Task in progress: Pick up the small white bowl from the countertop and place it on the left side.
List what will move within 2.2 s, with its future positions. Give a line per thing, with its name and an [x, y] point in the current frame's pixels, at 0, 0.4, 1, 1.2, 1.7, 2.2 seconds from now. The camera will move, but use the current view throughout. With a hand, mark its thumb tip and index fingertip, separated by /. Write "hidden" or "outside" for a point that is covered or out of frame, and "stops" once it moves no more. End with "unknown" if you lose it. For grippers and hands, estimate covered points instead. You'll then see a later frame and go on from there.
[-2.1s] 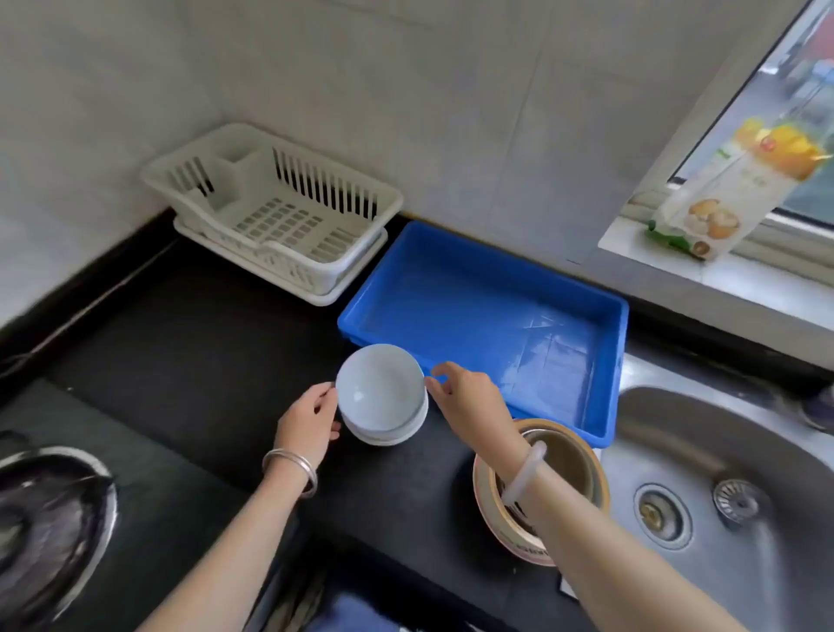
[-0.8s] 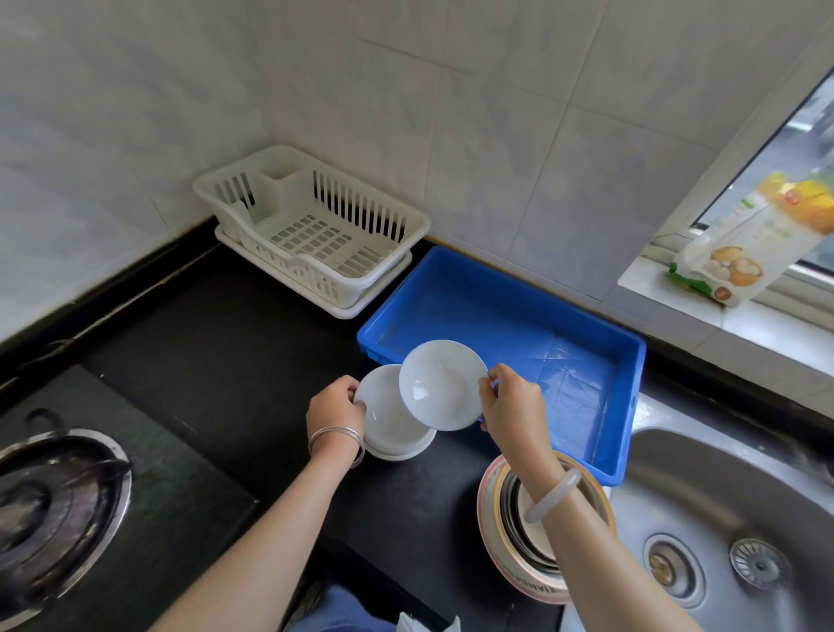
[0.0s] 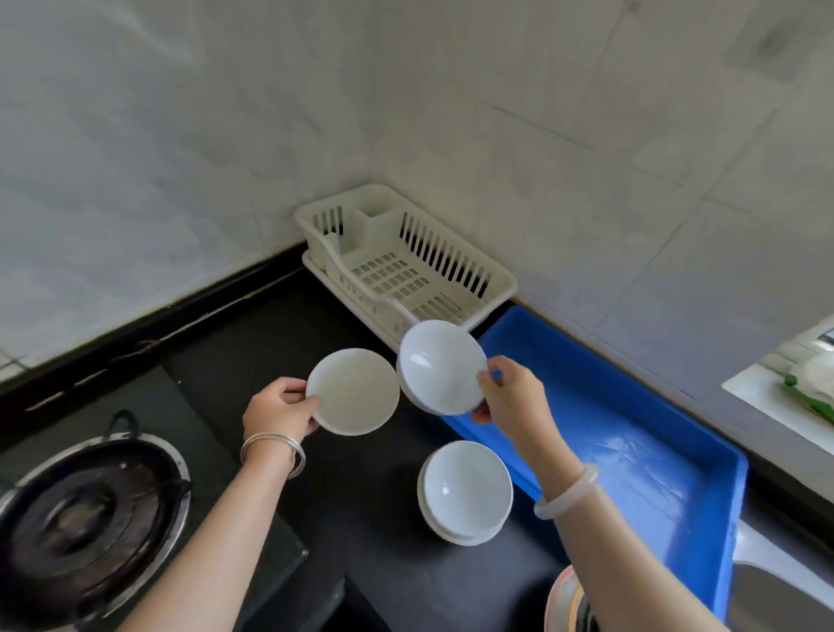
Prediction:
small white bowl: [442, 367] [341, 328] [296, 308] [294, 307] [292, 302] [281, 284]
small white bowl: [352, 391] [258, 350] [230, 332] [229, 329] [228, 326] [224, 311]
left hand: [314, 401]/[313, 386] [234, 370]/[224, 361] [210, 352]/[200, 343] [211, 350]/[200, 343] [215, 344]/[211, 346] [215, 329]/[209, 333]
right hand: [488, 373]/[476, 377] [370, 332]/[372, 323] [322, 317]/[319, 311] [319, 316]/[318, 312] [310, 313]/[315, 310] [296, 295]/[303, 295]

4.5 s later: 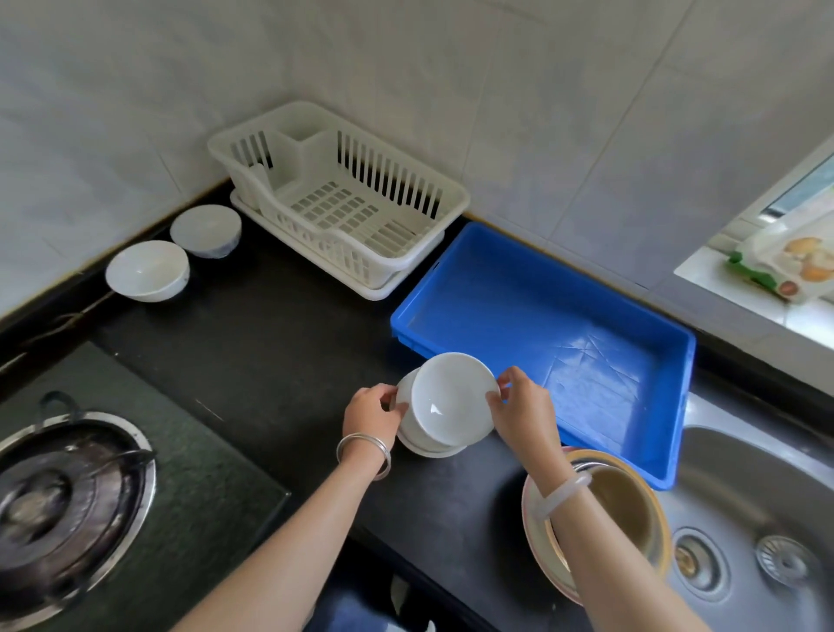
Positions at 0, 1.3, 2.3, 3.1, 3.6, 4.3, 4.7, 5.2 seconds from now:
small white bowl: [455, 399] [300, 291] [267, 274] [254, 261] stops
small white bowl: [409, 410] [219, 321] [196, 309] stops
shallow white bowl: hidden [435, 423] [435, 423] [435, 423] [435, 423] [435, 423] [433, 413] [465, 389]
left hand: [401, 400]/[396, 388] [189, 344]/[180, 333] [175, 333]/[166, 332] [184, 332]/[179, 334] [212, 342]/[202, 346] [397, 404]/[391, 383] [397, 412]/[395, 397] [397, 411]/[397, 396]
right hand: [495, 392]/[497, 389] [329, 292]/[326, 284] [289, 276]/[298, 274] [272, 272]/[279, 271] [283, 267]/[288, 269] [468, 397]/[476, 384] [479, 402]/[480, 402] [510, 385]/[500, 384]

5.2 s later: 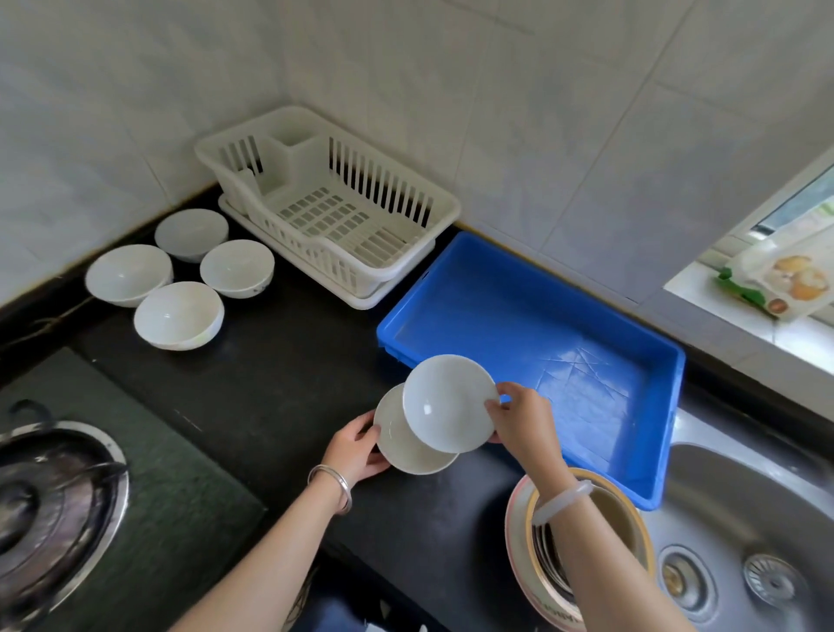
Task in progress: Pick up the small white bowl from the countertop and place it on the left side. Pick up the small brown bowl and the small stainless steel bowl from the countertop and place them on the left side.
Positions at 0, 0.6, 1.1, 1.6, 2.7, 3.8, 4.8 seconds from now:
shallow white bowl: [451, 403] [388, 344] [312, 309] [300, 309] [289, 305] stops
larger white bowl: [407, 435] [297, 382] [225, 369] [229, 364] stops
small brown bowl: [606, 528] hidden hidden hidden hidden [605, 547] [625, 558]
left hand: [380, 425]/[381, 409] [257, 403]/[253, 387] [188, 398]/[185, 385] [195, 392]/[189, 379] [250, 413]/[246, 406] [560, 507]/[566, 490] [557, 507]/[564, 504]
right hand: [495, 401]/[486, 399] [422, 345]/[416, 342] [336, 317]/[338, 306] [326, 319]/[328, 314] [341, 328]/[340, 326] [635, 540]/[640, 542] [654, 543]/[664, 552]

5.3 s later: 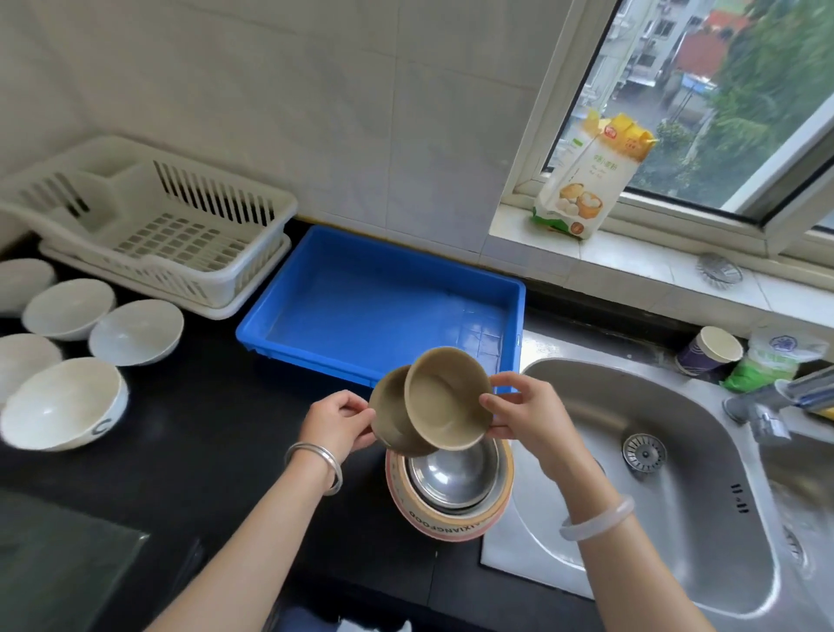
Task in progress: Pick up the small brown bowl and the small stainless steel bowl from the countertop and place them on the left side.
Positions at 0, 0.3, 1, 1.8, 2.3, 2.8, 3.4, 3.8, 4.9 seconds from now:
small brown bowl: [448, 397] [351, 365] [199, 373] [190, 371] stops
small brown bowl: [397, 413] [298, 409] [152, 450] [157, 446] [140, 443] stops
small stainless steel bowl: [453, 472] [453, 472] [453, 472] [453, 472] [453, 472] [453, 472] [469, 450] [488, 446] [287, 392]
stainless steel bowl: hidden hidden hidden hidden hidden hidden [428, 479] [442, 475] [245, 472]
left hand: [373, 413]/[374, 412] [255, 423]/[255, 425] [107, 483]/[103, 481] [108, 475]/[103, 470] [178, 427]/[182, 417] [410, 441]/[410, 421] [414, 438]/[414, 426] [426, 435]/[427, 430] [196, 488]/[190, 481]
right hand: [481, 395]/[478, 388] [391, 366]/[384, 359] [237, 370]/[237, 359] [226, 365]/[234, 361] [311, 369]/[305, 374] [488, 447]/[493, 451] [509, 450]/[513, 453] [527, 452]/[522, 448] [331, 387]/[326, 383]

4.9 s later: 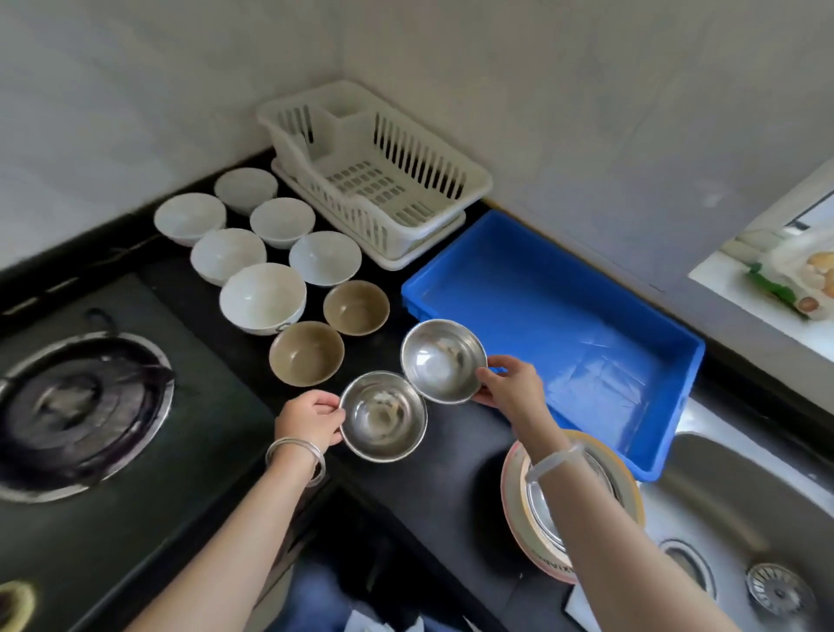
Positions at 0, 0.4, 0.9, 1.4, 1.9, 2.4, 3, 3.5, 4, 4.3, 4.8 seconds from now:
small stainless steel bowl: [443, 361] [412, 359] [403, 352] stops
stainless steel bowl: [382, 416] [359, 417] [356, 411] stops
small stainless steel bowl: [573, 495] [573, 495] [573, 495] [573, 495] [573, 495] [573, 495] [584, 506] [589, 505] [645, 511] [648, 519] [667, 478]
larger stainless steel bowl: hidden hidden hidden hidden hidden hidden hidden hidden [564, 500] [571, 499] [586, 455]
left hand: [343, 411]/[343, 403] [320, 418]/[320, 409] [316, 412]/[316, 405] [308, 403]/[310, 391] [456, 416]/[460, 404] [541, 470]/[540, 449] [537, 470]/[540, 444] [533, 471]/[539, 446] [539, 471]/[543, 443] [553, 456]/[552, 443] [558, 408]/[556, 414]
right hand: [479, 372]/[474, 367] [440, 370]/[444, 365] [431, 362]/[436, 358] [439, 360]/[436, 361] [588, 460]/[587, 448] [599, 515]/[637, 516] [655, 534]/[645, 527] [632, 530]/[635, 524] [687, 541]/[674, 554] [688, 546]/[673, 553] [698, 501]/[692, 497]

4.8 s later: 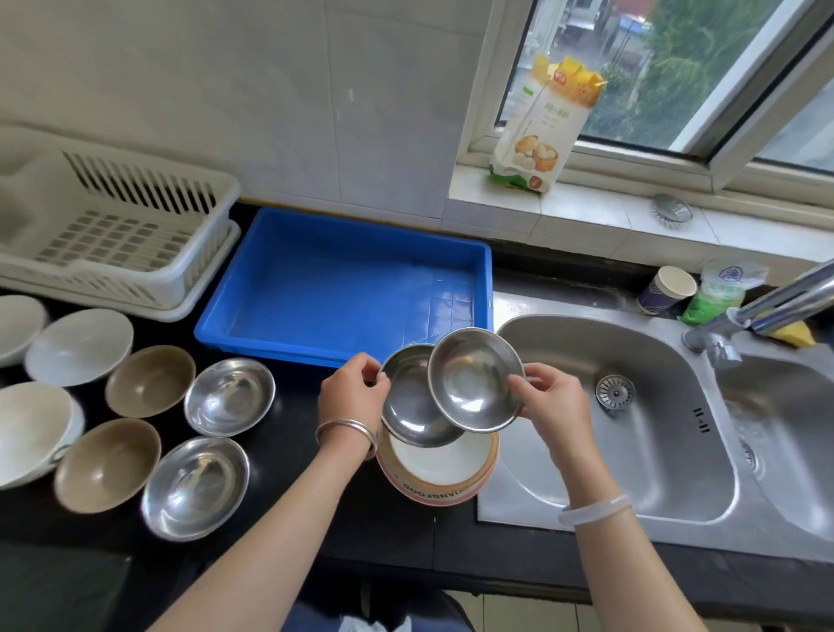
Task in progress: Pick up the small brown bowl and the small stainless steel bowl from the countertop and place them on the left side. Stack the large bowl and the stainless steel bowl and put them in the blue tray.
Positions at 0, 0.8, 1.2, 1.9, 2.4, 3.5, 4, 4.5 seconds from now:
small stainless steel bowl: [476, 379] [322, 386] [316, 397] [317, 404] [314, 403] hidden hidden hidden
larger stainless steel bowl: [420, 396] [300, 483] [299, 492] [295, 500] [295, 499] hidden hidden hidden
large orange-rimmed bowl: [439, 446] [439, 446] [439, 446] [439, 446] [439, 446] [425, 441] [428, 442] [540, 484]
left hand: [381, 369]/[382, 376] [252, 485]/[251, 483] [252, 501]/[248, 504] [252, 526]/[247, 521] [242, 523]/[243, 513] [374, 427]/[380, 421] [374, 418]/[383, 408] [489, 440]/[493, 437]
right hand: [509, 380]/[503, 380] [361, 375]/[360, 377] [365, 383]/[360, 389] [365, 384]/[361, 391] [355, 384]/[354, 393] [482, 436]/[475, 443] [489, 444]/[477, 441] [607, 505]/[600, 492]

